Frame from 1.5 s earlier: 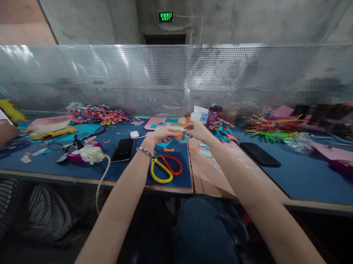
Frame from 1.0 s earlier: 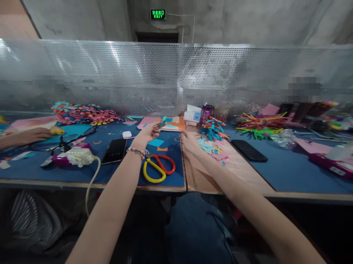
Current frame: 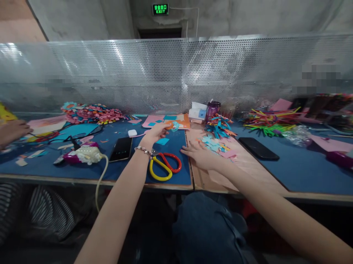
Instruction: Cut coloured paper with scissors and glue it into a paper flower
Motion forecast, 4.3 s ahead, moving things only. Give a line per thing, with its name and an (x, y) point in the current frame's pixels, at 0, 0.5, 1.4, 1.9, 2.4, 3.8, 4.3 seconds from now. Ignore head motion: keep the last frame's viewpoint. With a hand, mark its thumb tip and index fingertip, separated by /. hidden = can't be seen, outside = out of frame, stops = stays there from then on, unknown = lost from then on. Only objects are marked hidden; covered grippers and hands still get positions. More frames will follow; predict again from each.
scissors with red and yellow handles: (162, 162) (162, 162) (162, 162) (162, 162) (162, 162) (197, 123) (193, 125)
small orange paper piece: (168, 128) (172, 126) (173, 132) (172, 131) (171, 124) (170, 117) (173, 123)
light blue paper flower: (175, 127) (179, 128) (179, 131) (179, 130) (183, 136) (181, 141) (181, 141)
left hand: (172, 125)/(172, 125) (174, 126)/(174, 125) (181, 129)/(180, 132) (179, 132)/(180, 133) (175, 124)/(176, 124) (172, 119)/(172, 117) (178, 123)/(177, 122)
right hand: (195, 157)/(182, 152) (184, 125)/(182, 129) (184, 127)/(182, 129) (182, 129)/(182, 129) (186, 134)/(188, 138) (188, 128)/(193, 127) (189, 127)/(192, 131)

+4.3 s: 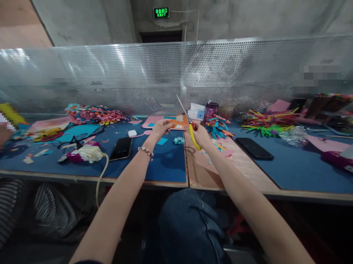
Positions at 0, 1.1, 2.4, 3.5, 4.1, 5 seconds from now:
scissors with red and yellow handles: (190, 125) (189, 134) (191, 136) (189, 132) stops
left hand: (175, 124)/(175, 122) (170, 119)/(170, 119) (171, 121)/(170, 122) stops
right hand: (185, 127)/(189, 131) (184, 136)/(188, 141) (189, 140)/(193, 142) (183, 133)/(189, 139) stops

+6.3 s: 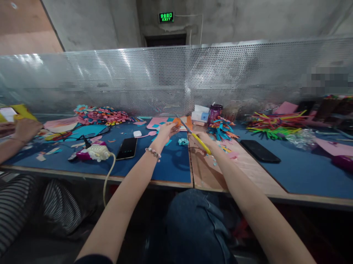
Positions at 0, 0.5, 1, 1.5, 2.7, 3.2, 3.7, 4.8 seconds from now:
small orange paper piece: (177, 122) (176, 124) (174, 125) (173, 125) (170, 128) (170, 128) (171, 126) (176, 126)
left hand: (177, 124)/(176, 123) (176, 124)/(175, 124) (174, 125)/(174, 124) (173, 125)/(173, 124) (171, 125)/(170, 124) (170, 126)/(169, 124) (174, 126)/(173, 125) (175, 126)/(175, 123)

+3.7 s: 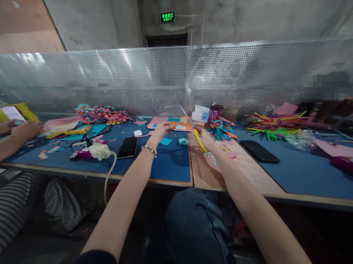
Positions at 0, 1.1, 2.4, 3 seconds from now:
right hand: (189, 135)/(195, 134) (190, 138)/(197, 144) stops

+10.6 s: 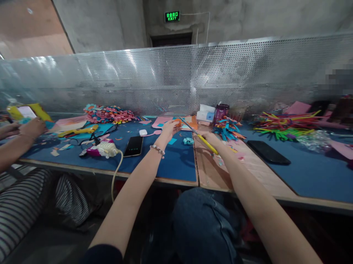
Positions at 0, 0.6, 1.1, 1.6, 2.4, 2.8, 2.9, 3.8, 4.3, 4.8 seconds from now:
right hand: (196, 137)/(202, 144) (198, 129)/(201, 137) (195, 134)/(199, 142) (193, 135)/(200, 143) (193, 134)/(200, 143) (193, 135)/(199, 142) (193, 135)/(200, 142) (193, 137)/(201, 144) (193, 137)/(202, 146) (191, 140)/(202, 143)

